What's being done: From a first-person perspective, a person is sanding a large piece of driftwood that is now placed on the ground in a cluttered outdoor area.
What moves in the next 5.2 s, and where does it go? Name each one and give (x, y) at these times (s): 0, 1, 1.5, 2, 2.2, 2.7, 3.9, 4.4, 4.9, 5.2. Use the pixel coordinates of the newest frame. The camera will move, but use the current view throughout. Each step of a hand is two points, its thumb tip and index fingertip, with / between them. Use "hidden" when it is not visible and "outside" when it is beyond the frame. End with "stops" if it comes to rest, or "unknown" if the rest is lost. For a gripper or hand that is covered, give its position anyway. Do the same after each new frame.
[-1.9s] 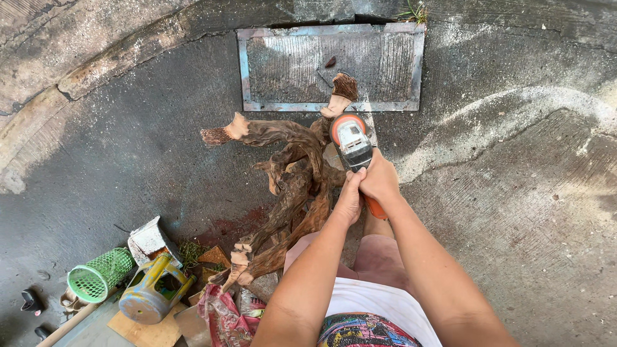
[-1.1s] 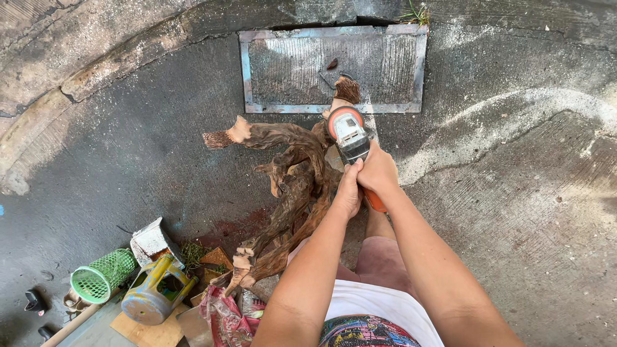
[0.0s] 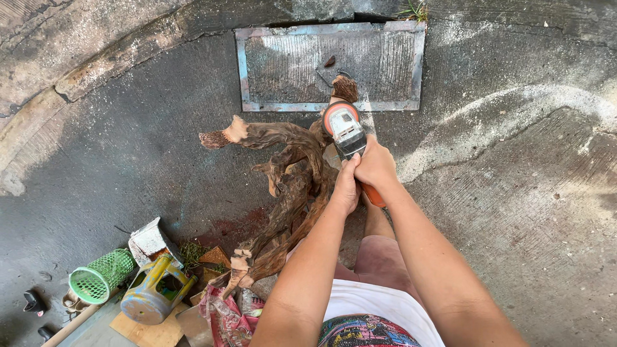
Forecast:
orange and black angle grinder: (351, 143) (352, 143) (342, 139) (357, 145) (371, 164) (364, 159) (359, 143) (354, 140) (346, 146) (348, 141)
left hand: (358, 154)/(358, 161) (358, 151)/(359, 157) (349, 147)/(350, 153) (364, 152)/(367, 157) (381, 169)/(382, 168) (375, 170)/(366, 166) (367, 151)/(368, 158) (361, 146)/(364, 153) (353, 154)/(356, 159) (355, 148)/(360, 154)
right hand: (354, 157)/(361, 149) (354, 155)/(362, 148) (345, 152)/(354, 143) (358, 159)/(365, 150) (369, 177)/(376, 168) (362, 176)/(370, 162) (356, 158)/(364, 149) (353, 154)/(360, 147) (346, 159)/(354, 150) (349, 154)/(357, 145)

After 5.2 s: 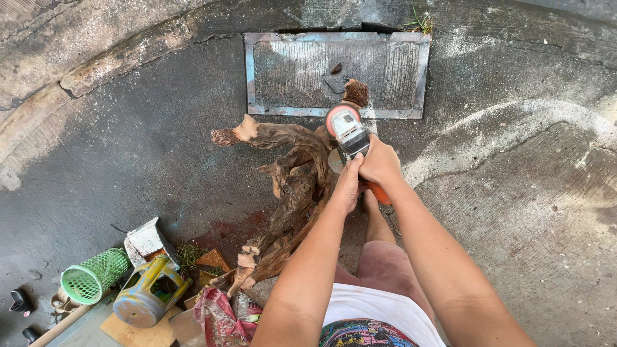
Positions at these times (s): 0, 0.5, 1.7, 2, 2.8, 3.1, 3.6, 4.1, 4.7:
orange and black angle grinder: (356, 144) (352, 140) (380, 172) (381, 159) (372, 151) (371, 146) (369, 144) (366, 142) (365, 141)
left hand: (363, 151)/(366, 157) (360, 148)/(365, 154) (382, 198)/(377, 194) (383, 194)/(375, 190) (376, 164)/(365, 164) (374, 162)/(369, 162) (371, 160)/(369, 160) (368, 159)/(366, 158) (367, 155)/(362, 156)
right hand: (357, 156)/(365, 147) (355, 150)/(363, 144) (369, 191)/(385, 179) (368, 177)/(384, 165) (359, 167)/(380, 155) (359, 162)/(378, 151) (356, 161)/(376, 148) (354, 159)/(372, 147) (352, 155)/(371, 144)

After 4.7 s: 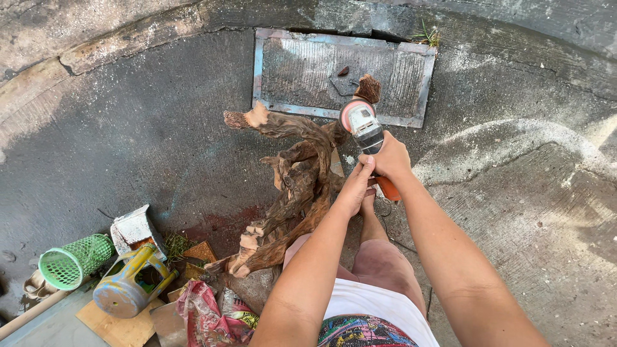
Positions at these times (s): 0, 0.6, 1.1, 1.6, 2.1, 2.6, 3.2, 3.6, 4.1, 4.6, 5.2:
orange and black angle grinder: (371, 141) (377, 147) (367, 139) (383, 160) (418, 168) (407, 148) (342, 159) (323, 165) (331, 170) (361, 146) (359, 161)
left hand: (374, 154)/(366, 156) (378, 164)/(370, 162) (368, 155)/(362, 156) (385, 180)/(376, 174) (406, 243)/(398, 203) (404, 229)/(401, 198) (331, 221)/(322, 204) (259, 252)/(235, 260) (238, 211)/(240, 203) (230, 188)/(235, 190) (227, 187)/(235, 190)
right hand: (358, 154)/(376, 145) (364, 160)/(382, 152) (355, 153)/(373, 144) (370, 175)/(385, 165) (395, 181)/(409, 175) (381, 170)/(395, 159) (327, 182)/(335, 166) (315, 190)/(322, 172) (327, 200)/(331, 180) (354, 173)/(357, 156) (349, 187)/(355, 173)

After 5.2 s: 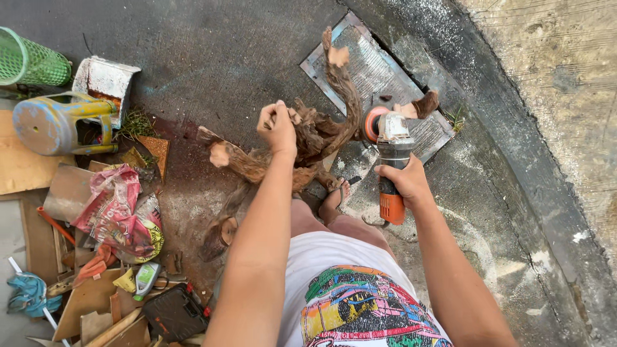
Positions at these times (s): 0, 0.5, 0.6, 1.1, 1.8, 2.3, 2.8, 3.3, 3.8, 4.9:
orange and black angle grinder: (394, 157) (392, 175) (391, 180) (404, 218) (482, 254) (461, 243) (444, 221) (438, 216) (415, 201) (447, 244)
left hand: (281, 102)/(285, 110) (306, 111)/(307, 118) (309, 108)/(310, 116) (300, 141)/(287, 132) (381, 243)/(376, 229) (394, 209)/(393, 188) (393, 168)/(407, 144) (381, 184)/(404, 159) (365, 191)/(370, 164) (379, 288)/(373, 273)
right hand: (373, 171)/(383, 164) (368, 187)/(381, 180) (368, 192)/(380, 186) (384, 230)/(397, 223) (458, 263)/(470, 258) (441, 252)/(450, 247) (426, 229)/(436, 225) (422, 227)/(431, 221) (404, 213)/(413, 204) (430, 266)/(438, 246)

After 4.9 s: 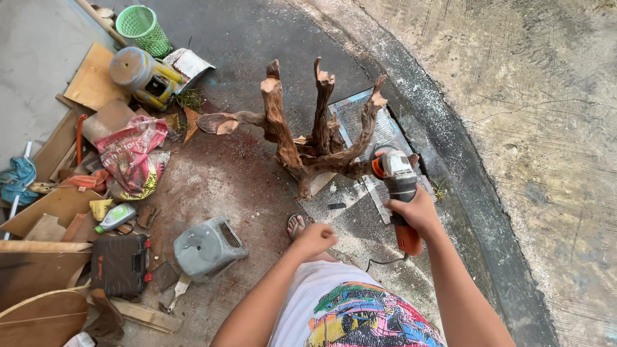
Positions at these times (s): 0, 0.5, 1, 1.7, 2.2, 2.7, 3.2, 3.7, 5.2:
orange and black angle grinder: (402, 190) (370, 172) (360, 140) (358, 114) (356, 108) (354, 104) (354, 102) (357, 109) (353, 103)
left hand: (335, 240)/(334, 234) (396, 241)/(392, 224) (382, 206)/(381, 198) (388, 159)/(385, 158) (387, 148)/(384, 148) (383, 144)/(380, 143) (381, 137)/(378, 138) (387, 148)/(384, 149) (386, 138)/(383, 142)
right hand: (384, 205)/(395, 196) (355, 187)/(368, 179) (344, 148)/(358, 142) (345, 119)/(359, 115) (343, 114)/(356, 111) (343, 112)/(356, 109) (344, 112)/(356, 108) (346, 119)/(359, 115) (343, 114)/(356, 110)

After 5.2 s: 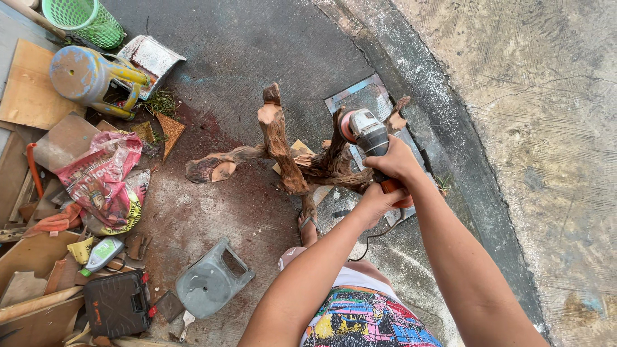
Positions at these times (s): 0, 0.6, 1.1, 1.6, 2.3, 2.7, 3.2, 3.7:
orange and black angle grinder: (374, 143) (378, 139) (388, 148) (384, 148) (387, 144) (386, 141) (380, 140) (373, 139)
right hand: (364, 161)/(378, 152) (368, 155)/(381, 147) (376, 165)/(390, 157) (374, 166)/(388, 156) (376, 161)/(390, 153) (374, 157)/(387, 148) (369, 159)/(384, 149) (362, 159)/(377, 148)

